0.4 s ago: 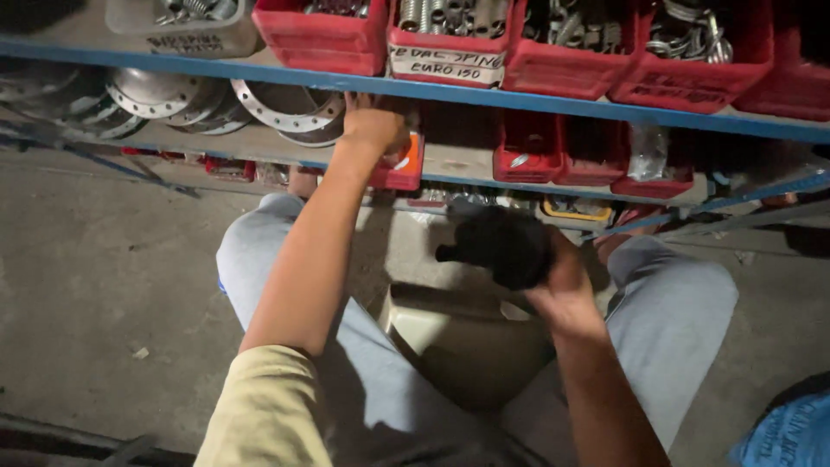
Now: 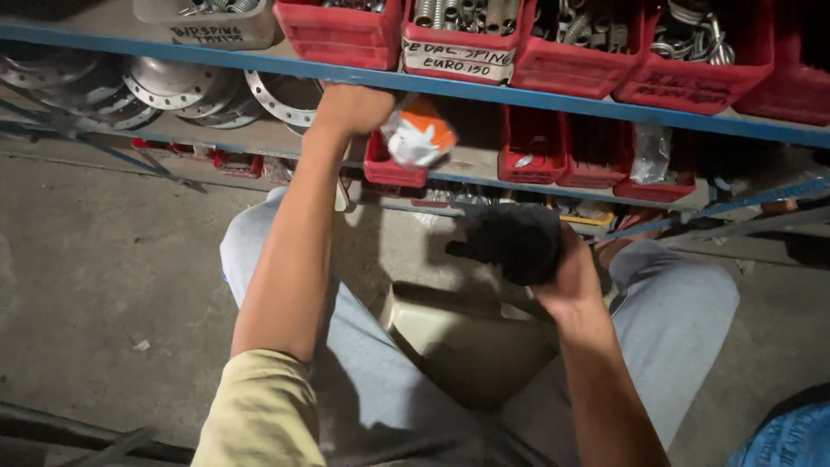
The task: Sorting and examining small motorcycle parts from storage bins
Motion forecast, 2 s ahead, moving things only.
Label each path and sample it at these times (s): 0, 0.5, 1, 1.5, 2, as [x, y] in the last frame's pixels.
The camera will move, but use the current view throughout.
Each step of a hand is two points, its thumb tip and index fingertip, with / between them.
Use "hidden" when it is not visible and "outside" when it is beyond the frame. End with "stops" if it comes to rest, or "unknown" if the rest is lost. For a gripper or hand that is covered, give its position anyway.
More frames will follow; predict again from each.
orange and white plastic parts packet: [418, 135] [482, 185] [495, 179] [497, 191] [493, 177]
black cloth: [511, 241] [504, 254] [566, 204] [600, 249] [569, 170]
left hand: [389, 93]/[383, 96] [460, 148]/[454, 150] [506, 155]/[496, 143] [481, 146]/[518, 141] [480, 143]/[510, 163]
right hand: [553, 222]/[532, 216] [514, 219]/[509, 205] [513, 242]/[516, 233] [655, 254]/[660, 190] [533, 223]/[558, 185]

